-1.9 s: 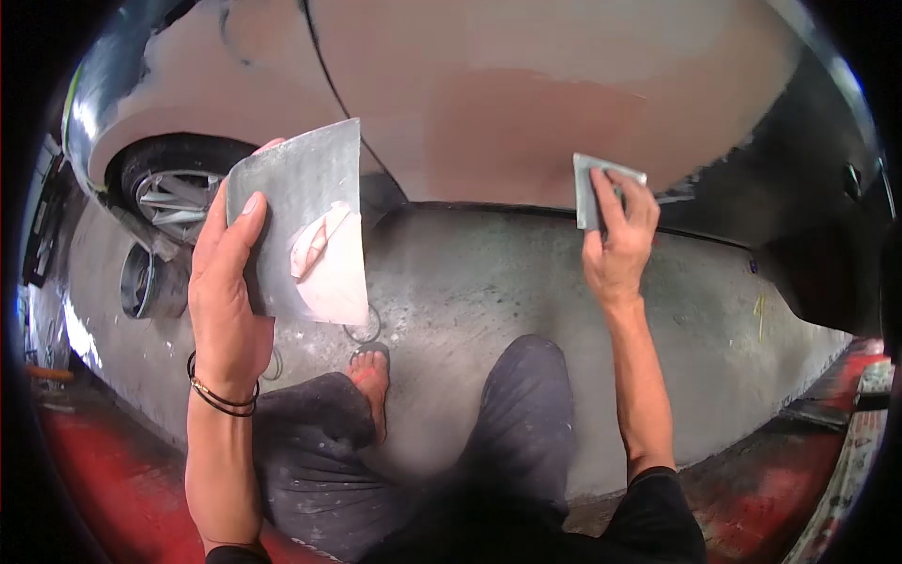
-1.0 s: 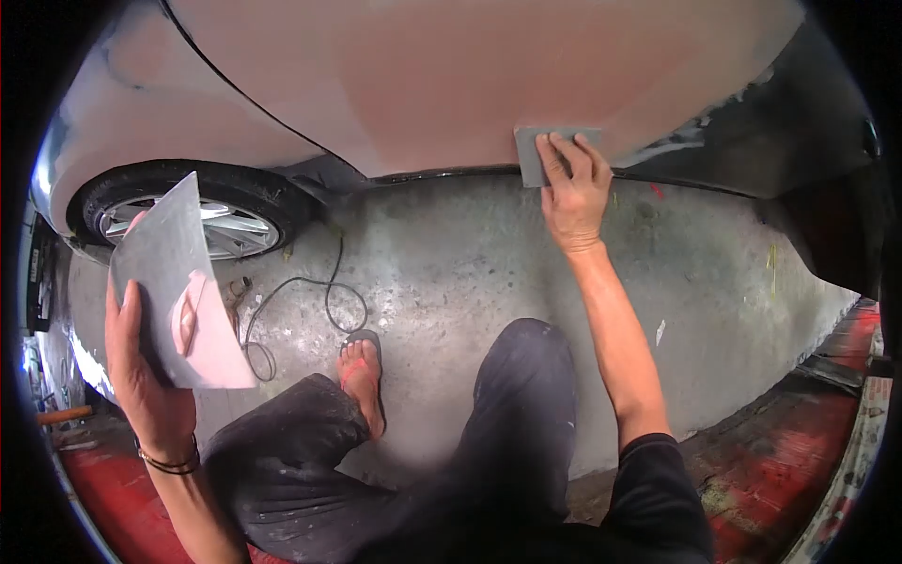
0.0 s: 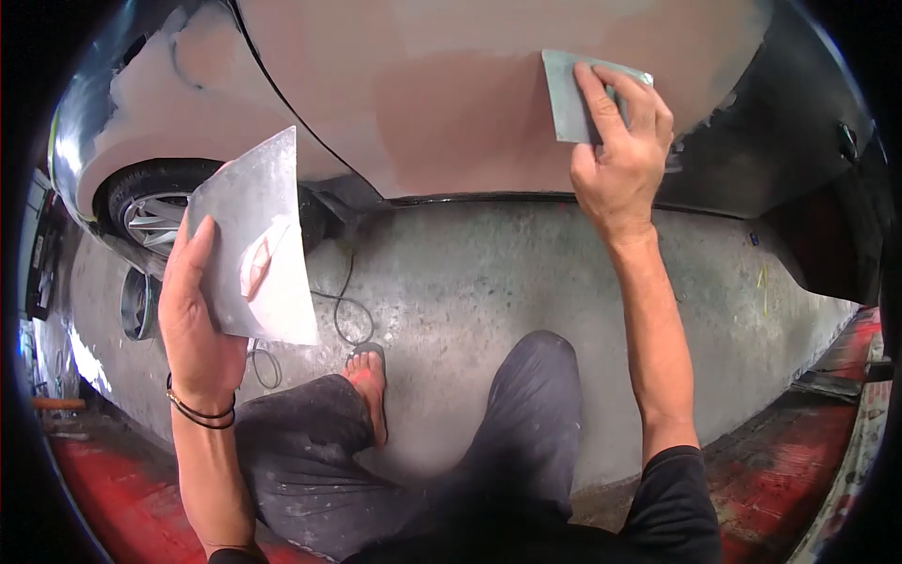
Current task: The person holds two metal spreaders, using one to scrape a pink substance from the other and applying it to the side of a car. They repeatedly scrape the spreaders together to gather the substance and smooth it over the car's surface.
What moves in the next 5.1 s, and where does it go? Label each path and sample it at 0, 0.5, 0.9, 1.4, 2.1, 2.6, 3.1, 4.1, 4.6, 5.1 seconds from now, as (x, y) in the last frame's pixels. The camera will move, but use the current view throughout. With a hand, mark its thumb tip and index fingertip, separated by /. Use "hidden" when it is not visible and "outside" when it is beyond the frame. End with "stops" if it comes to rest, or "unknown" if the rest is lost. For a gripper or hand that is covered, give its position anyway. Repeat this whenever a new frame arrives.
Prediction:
large metal spreader: (254, 243) (230, 266) (371, 228) (501, 253) (375, 159) (296, 234) (258, 234) (179, 312) (263, 273) (280, 249)
small metal spreader: (592, 99) (519, 216) (612, 253) (580, 335) (553, 295) (680, 45) (673, 29) (597, 193) (760, 38) outside
left hand: (196, 231)/(221, 189) (168, 263)/(193, 214) (312, 211)/(340, 181) (472, 220)/(492, 187) (303, 130)/(313, 96) (212, 221)/(248, 157) (166, 240)/(195, 174) (130, 344)/(130, 285) (180, 269)/(217, 197) (197, 239)/(231, 179)
right hand: (595, 137)/(576, 74) (517, 241)/(505, 203) (598, 274)/(627, 227) (545, 367)/(569, 339) (568, 321)/(543, 287) (676, 91)/(666, 18) (697, 76)/(677, 5) (609, 217)/(596, 174) (768, 76)/(759, 12) unknown

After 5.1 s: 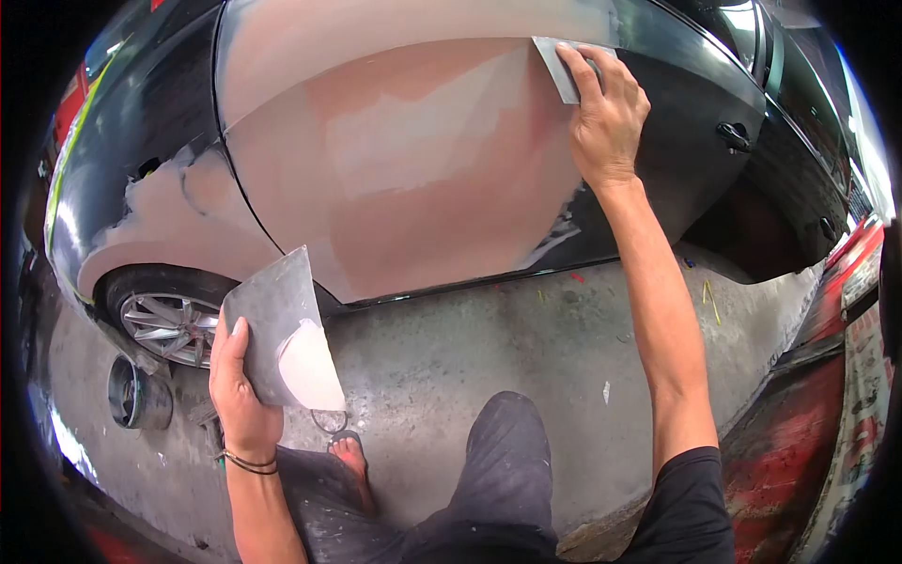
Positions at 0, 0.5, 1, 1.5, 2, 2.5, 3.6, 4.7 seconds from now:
large metal spreader: (283, 334) (284, 343) (285, 336) (276, 330) (276, 329) (222, 375) (308, 328) (261, 359)
small metal spreader: (572, 70) (555, 153) (573, 80) (561, 91) (555, 107) (516, 243) (553, 49) (479, 310)
left hand: (232, 325)/(246, 288) (230, 338)/(244, 298) (238, 330)/(248, 291) (230, 326)/(240, 286) (226, 324)/(238, 289) (196, 387)/(178, 351) (264, 318)/(269, 284) (213, 354)/(231, 327)
right hand: (591, 95)/(563, 48) (570, 176)/(545, 135) (590, 104)/(562, 58) (588, 114)/(552, 71) (581, 130)/(551, 87) (526, 260)/(505, 231) (582, 78)/(551, 27) (485, 328)/(476, 301)

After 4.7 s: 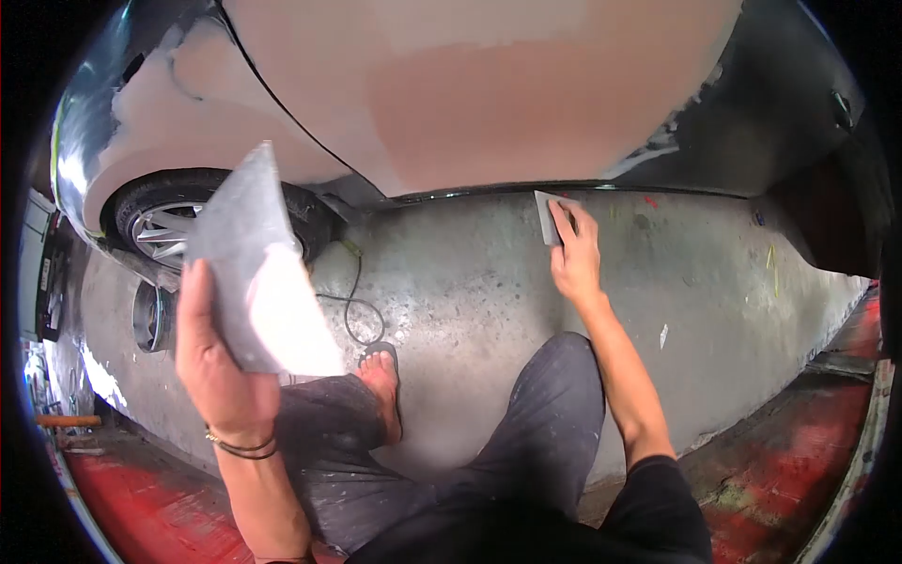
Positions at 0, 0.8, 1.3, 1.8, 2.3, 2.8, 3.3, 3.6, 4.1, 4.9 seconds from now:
large metal spreader: (257, 275) (346, 208) (288, 221) (203, 315) (492, 239) (721, 167) (534, 211) (496, 196) (473, 183) (443, 175)
small metal spreader: (555, 219) (556, 254) (603, 29) (536, 210) (669, 247) (635, 309) (800, 40) hidden hidden (726, 41)
left hand: (189, 277)/(217, 234) (289, 191)/(317, 161) (229, 224)/(261, 192) (171, 327)/(187, 286) (456, 200)/(444, 152) (720, 99)/(658, 23) (526, 157)/(527, 115) (481, 149)/(485, 105) (449, 137)/(462, 97) (403, 128)/(422, 99)
right hand: (558, 241)/(552, 207) (538, 289)/(549, 237) (564, 40)/(587, 2) (514, 223)/(520, 198) (659, 265)/(667, 217) (606, 367)/(612, 321) unknown

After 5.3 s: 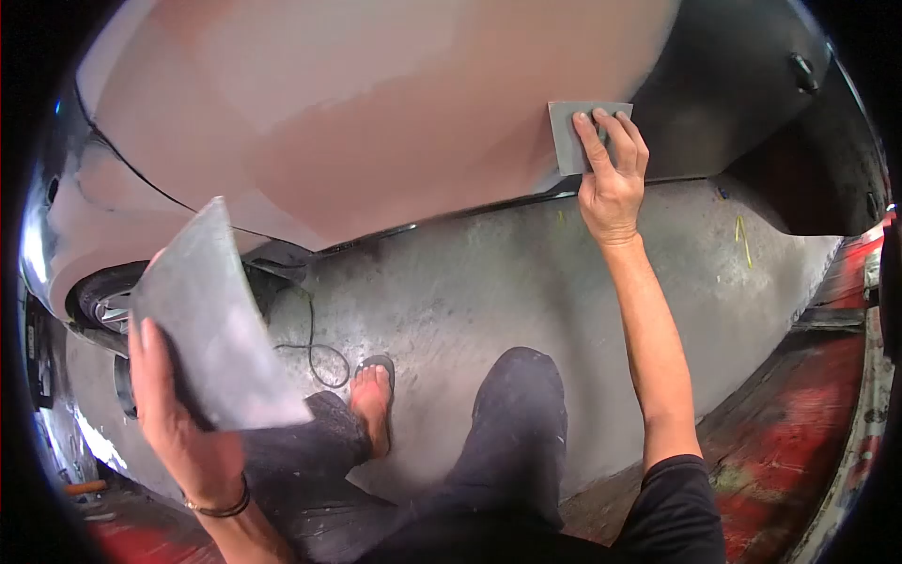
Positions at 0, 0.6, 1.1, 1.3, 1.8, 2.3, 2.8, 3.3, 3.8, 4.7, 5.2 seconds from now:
large metal spreader: (211, 327) (212, 342) (323, 258) (324, 261) (208, 266) (119, 374) (121, 371) (134, 359) (245, 418) (357, 400) (314, 346)
small metal spreader: (588, 137) (539, 221) outside hidden (606, 73) (534, 203) (577, 196) (541, 224) (525, 290) (389, 418) (297, 430)
left hand: (138, 334)/(152, 282) (171, 373)/(151, 331) (243, 238)/(271, 180) (245, 241)/(273, 183) (129, 290)/(146, 242) (134, 379)/(80, 354) (120, 392)/(89, 345) (114, 388)/(96, 329) (204, 436)/(197, 394) (350, 400)/(347, 365) (292, 337)/(309, 317)
right hand: (598, 162)/(573, 118) (547, 244)/(533, 208) unknown

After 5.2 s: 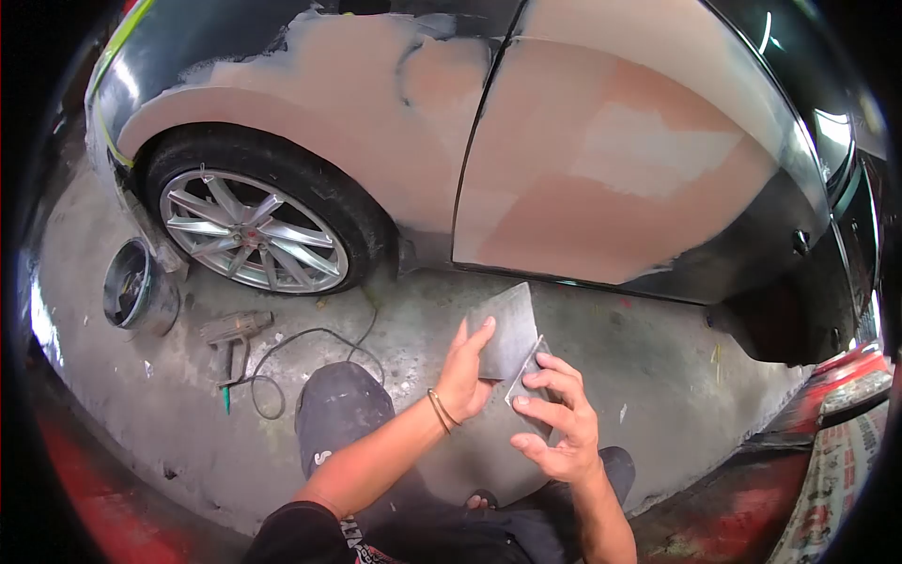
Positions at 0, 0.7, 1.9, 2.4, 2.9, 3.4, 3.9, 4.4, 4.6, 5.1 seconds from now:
large metal spreader: (503, 333) (531, 367) (470, 298) (490, 335) (469, 296) (475, 350) stops
small metal spreader: (530, 385) (526, 381) (523, 369) (557, 329) (502, 388) (616, 195) (541, 104) (559, 71) (557, 72) (550, 77)
left hand: (492, 319)/(498, 309) (534, 322)/(552, 356) (458, 292)/(455, 280) (485, 318)/(479, 311) (467, 288)/(456, 272) (482, 348)/(478, 338) stops
right hand: (508, 441)/(515, 403) (513, 415)/(512, 383) (536, 350)/(519, 355) (557, 343)/(548, 315) (511, 404)/(491, 376) (640, 210)/(633, 153) (500, 120)/(520, 79) (535, 82)/(555, 40) (521, 88)/(536, 49) (503, 93)/(518, 50)

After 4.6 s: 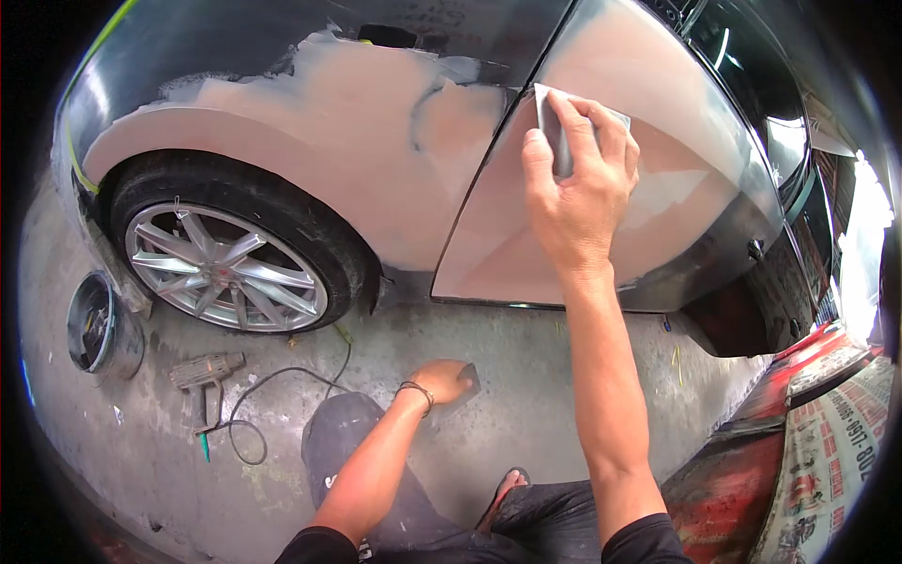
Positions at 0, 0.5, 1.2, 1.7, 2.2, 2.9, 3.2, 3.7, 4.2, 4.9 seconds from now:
small metal spreader: (571, 131) (565, 136) (566, 151) (570, 145) (562, 156) (527, 204) (564, 137) (508, 225) (576, 139) (538, 223)
right hand: (535, 143)/(553, 106) (518, 147)/(537, 107) (533, 161)/(543, 125) (533, 152)/(540, 118) (535, 167)/(543, 133) (498, 214)/(509, 176) (542, 150)/(560, 113) (473, 239)/(481, 205) (555, 149)/(572, 112) (508, 236)/(521, 201)

